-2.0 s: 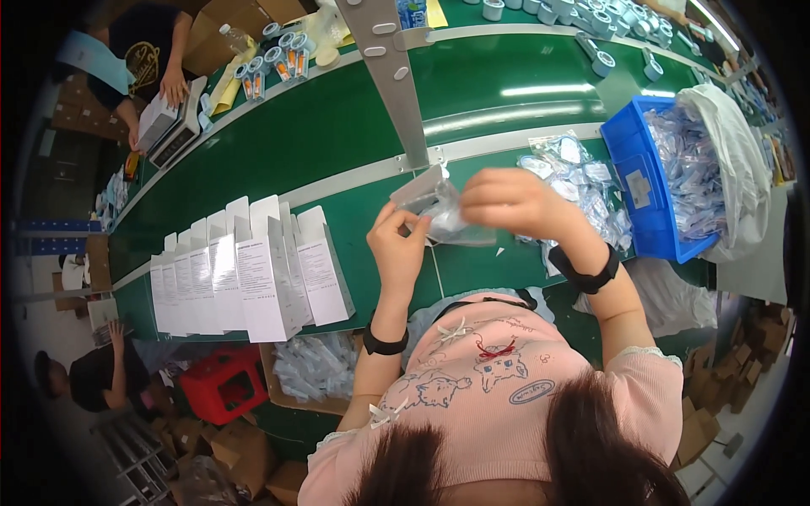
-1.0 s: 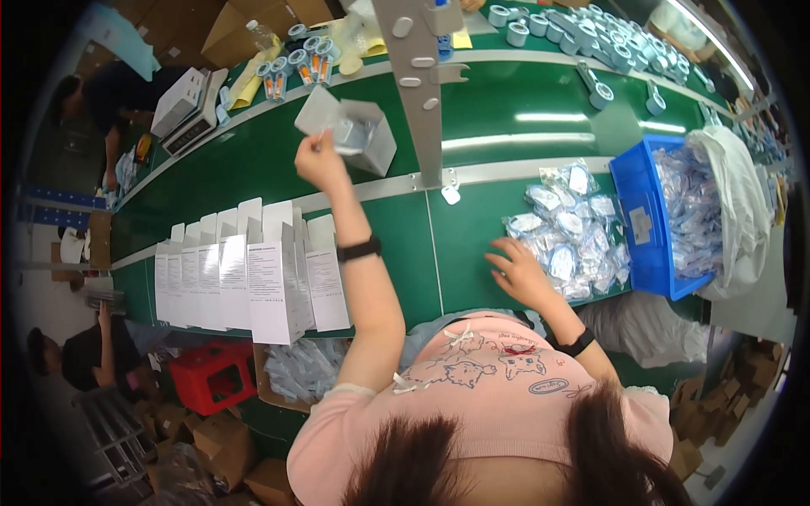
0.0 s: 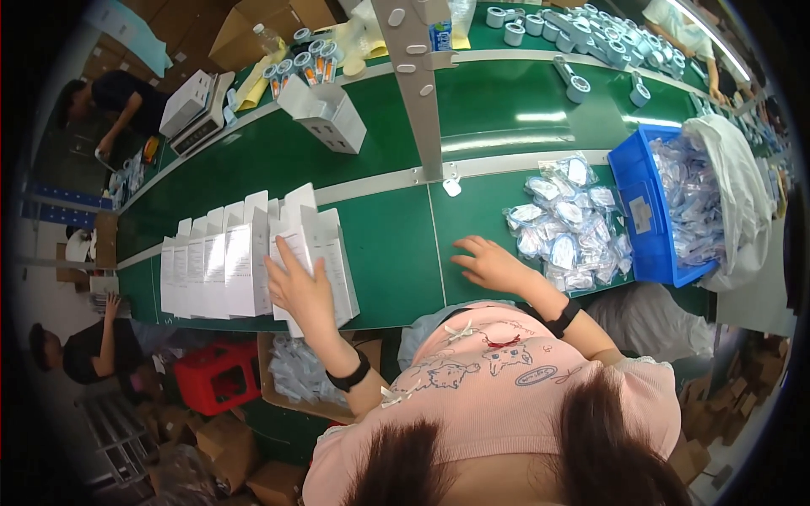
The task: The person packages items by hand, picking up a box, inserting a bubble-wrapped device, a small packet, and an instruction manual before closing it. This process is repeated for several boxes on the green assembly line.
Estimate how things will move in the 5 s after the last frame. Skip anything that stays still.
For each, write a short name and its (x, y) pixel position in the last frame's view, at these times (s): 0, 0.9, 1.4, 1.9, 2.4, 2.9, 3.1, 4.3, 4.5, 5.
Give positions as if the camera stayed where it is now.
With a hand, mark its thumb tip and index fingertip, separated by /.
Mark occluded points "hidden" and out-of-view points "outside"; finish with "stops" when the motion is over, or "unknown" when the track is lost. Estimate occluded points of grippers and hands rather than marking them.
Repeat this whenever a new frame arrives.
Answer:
white product box: (299, 253) (410, 275) (432, 214) (461, 189) (466, 203) (468, 201) (473, 201) (461, 199) (459, 201) (363, 152)
bubble-wrapped handheld fan: hidden (516, 108) (529, 114) (489, 168) (470, 209) (469, 206) (468, 196) hidden hidden hidden
small clear accessory packet: hidden hidden hidden hidden hidden (562, 162) (482, 216) (469, 208) (467, 206) (373, 169)
left hand: (326, 264)/(280, 241) (413, 250)/(385, 230) (443, 246)/(418, 200) (485, 220)/(446, 203) (471, 236)/(433, 219) (461, 213)/(452, 208) (451, 198)/(443, 195) (451, 197)/(444, 197) (447, 199)/(441, 201) (345, 158)/(343, 166)
right hand: (467, 273)/(455, 259) (512, 103)/(523, 80) (534, 97)/(537, 68) (499, 180)/(522, 149) (580, 164)/(593, 151) (575, 161)/(581, 151) (506, 211)/(508, 207) (490, 228)/(490, 215) (484, 246)/(481, 229) (473, 235)/(453, 201)

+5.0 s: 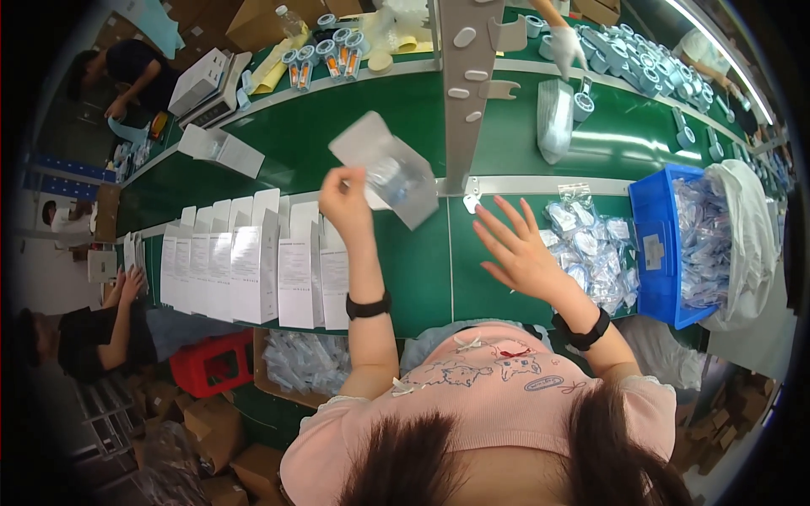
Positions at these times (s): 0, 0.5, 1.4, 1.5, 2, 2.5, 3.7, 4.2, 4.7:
white product box: (392, 177) (205, 177) stops
white product box: (253, 266) (253, 266) (258, 244) (304, 242) (442, 295) (444, 300) (459, 229) (462, 216) (452, 219)
bubble-wrapped handheld fan: (554, 120) (554, 120) (554, 120) (554, 120) (501, 136) (560, 185) (521, 293) (496, 280) hidden
small clear accessory packet: hidden hidden hidden hidden hidden hidden hidden (555, 198) (454, 220)
left hand: (365, 168)/(362, 176) (348, 175)/(309, 153) (283, 274)/(243, 247) (328, 283)/(282, 249) (447, 282)/(426, 238) (464, 285)/(468, 250) (481, 253)/(434, 242) (472, 239)/(452, 220) (436, 210)/(424, 213)
right hand: (491, 263)/(476, 228) (502, 257)/(491, 229) (478, 260)/(465, 241) (493, 221)/(486, 200) (497, 106)/(520, 92) (566, 165)/(558, 131) (543, 216)/(556, 193) (559, 208)/(561, 199) (478, 233)/(467, 226)

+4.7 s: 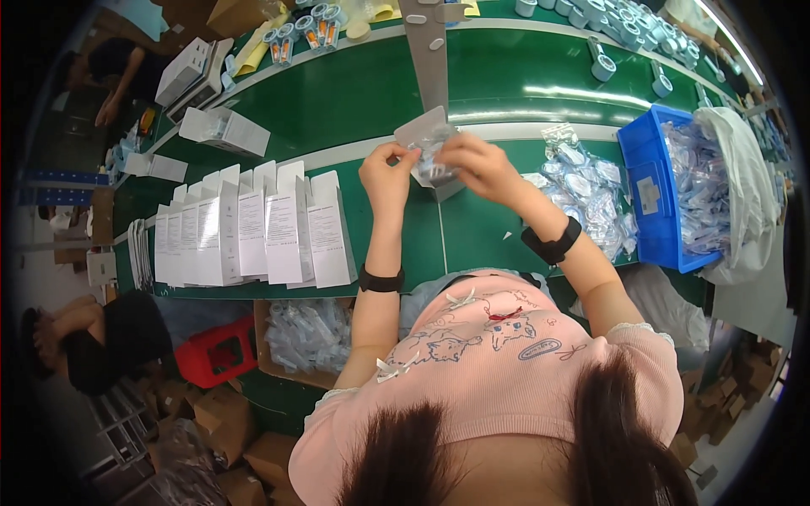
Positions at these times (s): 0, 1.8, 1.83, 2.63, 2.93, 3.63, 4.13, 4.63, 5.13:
white product box: (433, 158) (230, 114) stops
white product box: (332, 238) (398, 211) (400, 210) (411, 236) (451, 209) (444, 163) (446, 181) (439, 183) (433, 183)
bubble-wrapped handheld fan: hidden (512, 89) (514, 90) (530, 112) (550, 130) (453, 154) (447, 189) hidden hidden
small clear accessory packet: hidden hidden hidden hidden hidden hidden (567, 125) (440, 198) (440, 201)
left hand: (417, 153)/(405, 157) (409, 241)/(397, 199) (417, 241)/(401, 199) (417, 208)/(396, 178) (452, 218)/(430, 169) (460, 201)/(418, 183) (451, 204)/(436, 188) (427, 185)/(421, 179) (428, 187)/(419, 185)
right hand: (459, 169)/(446, 161) (497, 76)/(494, 44) (497, 78)/(493, 45) (576, 111)/(575, 97) (600, 95)/(584, 85) (571, 114)/(568, 95) (568, 133)/(571, 115) (467, 208)/(457, 205) (460, 227)/(453, 212)

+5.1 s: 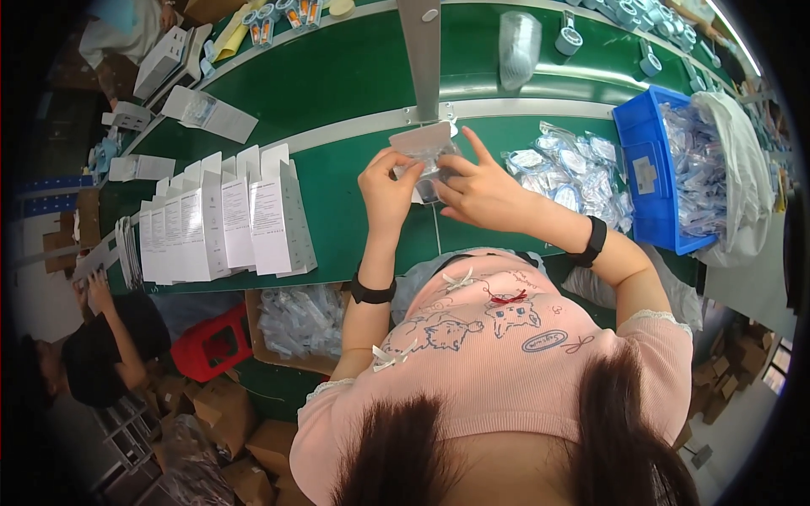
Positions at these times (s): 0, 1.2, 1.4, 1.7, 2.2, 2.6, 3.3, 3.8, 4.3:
white product box: (428, 164) (290, 40) stops
white product box: (281, 219) (281, 219) (281, 219) (284, 199) (416, 217) (420, 211) (473, 165) (435, 160) (433, 158)
bubble-wrapped handheld fan: (518, 49) (518, 49) (518, 49) (471, 64) (522, 86) (578, 129) (706, 210) (463, 173) (447, 171)
small clear accessory packet: hidden hidden hidden hidden hidden hidden hidden (590, 146) (543, 119)
left hand: (419, 166)/(410, 164) (295, 143)/(249, 123) (299, 214)/(254, 186) (306, 216)/(264, 176) (432, 223)/(398, 177) (436, 197)/(415, 154) (485, 191)/(446, 154) (447, 187)/(406, 161) (420, 163)/(409, 163)
right hand: (455, 207)/(447, 192) (494, 145)/(484, 130) (500, 79)/(509, 60) (479, 54)/(503, 40) (534, 72)/(524, 62) (558, 108)/(561, 79) (529, 155)/(525, 112) (607, 157)/(601, 136) (567, 136)/(557, 115)

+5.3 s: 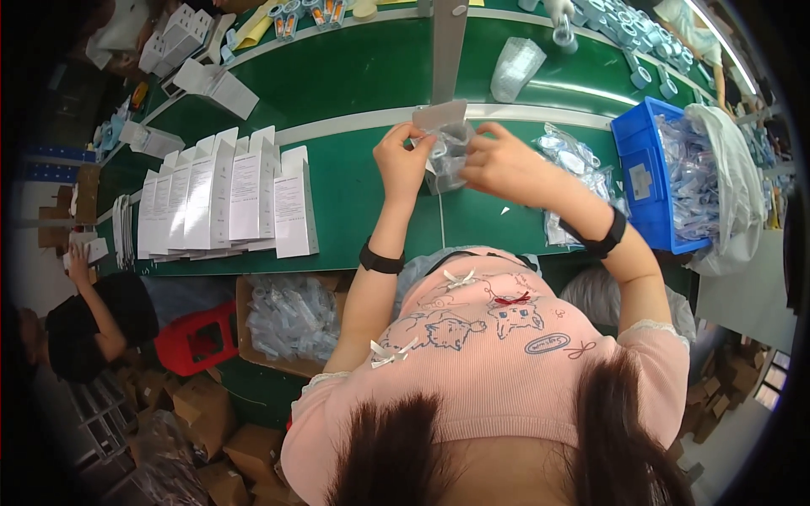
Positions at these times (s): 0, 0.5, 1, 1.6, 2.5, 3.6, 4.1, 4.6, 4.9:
white product box: (444, 152) (403, 121) (333, 62) stops
white product box: (295, 209) (295, 209) (295, 209) (340, 197) (468, 187) (438, 128) (434, 125) stops
bubble-wrapped handheld fan: (515, 68) (515, 68) (486, 78) (524, 76) (506, 95) (435, 139) hidden hidden hidden
small clear accessory packet: (449, 154) (403, 131) hidden hidden hidden hidden hidden hidden hidden
small clear accessory packet: hidden hidden hidden hidden hidden (531, 112) (421, 140) (427, 140) (431, 161)
left hand: (432, 138)/(421, 138) (377, 116)/(370, 122) (326, 85)/(297, 80) (362, 222)/(340, 179) (462, 195)/(431, 136) (436, 161)/(420, 142) (410, 134)/(398, 133) (412, 136)/(400, 137) (413, 137)/(403, 139)
right hand: (475, 192)/(467, 173) (468, 172)/(458, 149) (484, 51)/(508, 49) (544, 65)/(551, 52) (581, 77)/(546, 57) (546, 118)/(548, 109) (446, 151)/(430, 148) (440, 183)/(426, 165) (449, 168)/(443, 117)

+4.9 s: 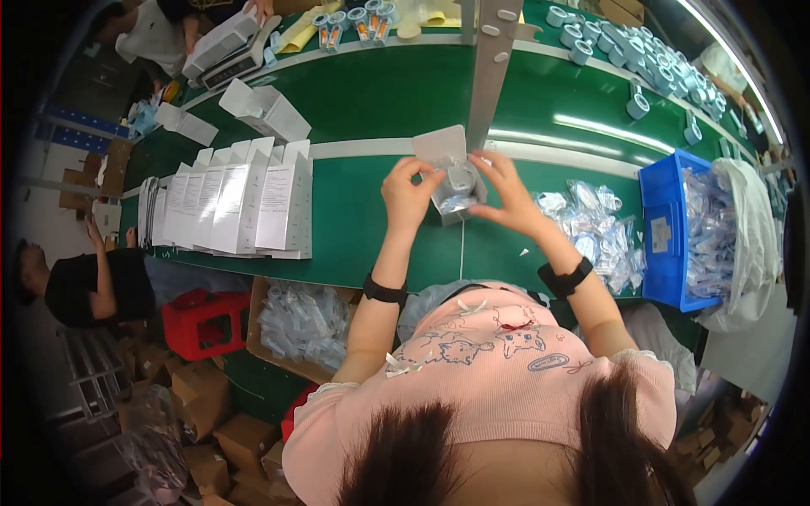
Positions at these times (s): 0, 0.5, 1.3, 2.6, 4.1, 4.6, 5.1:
white product box: (453, 181) (376, 73) (323, 70) stops
white product box: (238, 202) (238, 202) (236, 203) (437, 237) (440, 230) (497, 207) (495, 182)
white product box: hidden hidden hidden (273, 199) (333, 187) stops
bubble-wrapped handheld fan: hidden hidden hidden (537, 93) (562, 121) (552, 160) (508, 188)
left hand: (440, 174)/(430, 174) (357, 87)/(351, 98) (258, 207)/(221, 192) (284, 208)/(271, 183) (473, 234)/(473, 196) (512, 218)/(499, 182) (508, 218)/(477, 194)
right hand: (471, 208)/(470, 159) (482, 230)/(481, 195) (485, 242)/(482, 205) (484, 239)/(482, 205) (600, 107)/(600, 95) (618, 149)/(606, 122) (572, 173)/(576, 151)

